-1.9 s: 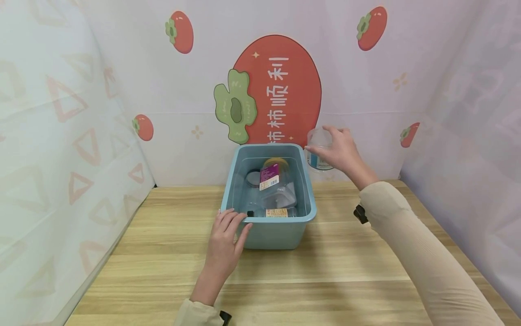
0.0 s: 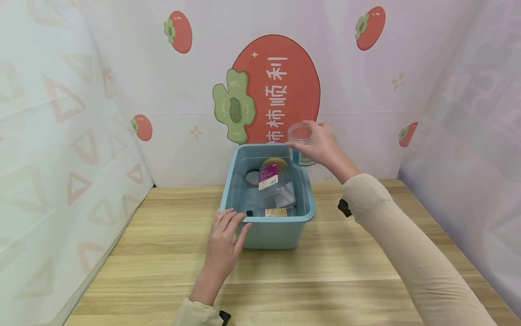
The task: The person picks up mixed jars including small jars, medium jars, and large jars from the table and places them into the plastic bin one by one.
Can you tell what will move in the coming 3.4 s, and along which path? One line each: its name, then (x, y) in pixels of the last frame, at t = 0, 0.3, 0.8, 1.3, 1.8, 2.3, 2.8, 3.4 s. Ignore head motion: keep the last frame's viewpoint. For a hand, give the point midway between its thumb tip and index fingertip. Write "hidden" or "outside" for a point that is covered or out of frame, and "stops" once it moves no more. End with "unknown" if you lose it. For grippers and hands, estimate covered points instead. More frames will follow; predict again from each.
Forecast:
clear plastic jar with blue label: (302, 145) (298, 145) (292, 147) (287, 148) (281, 149) (275, 151) (270, 164) (252, 196)
right hand: (297, 133) (294, 133) (286, 134) (281, 135) (274, 136) (268, 138) (266, 138) (279, 140)

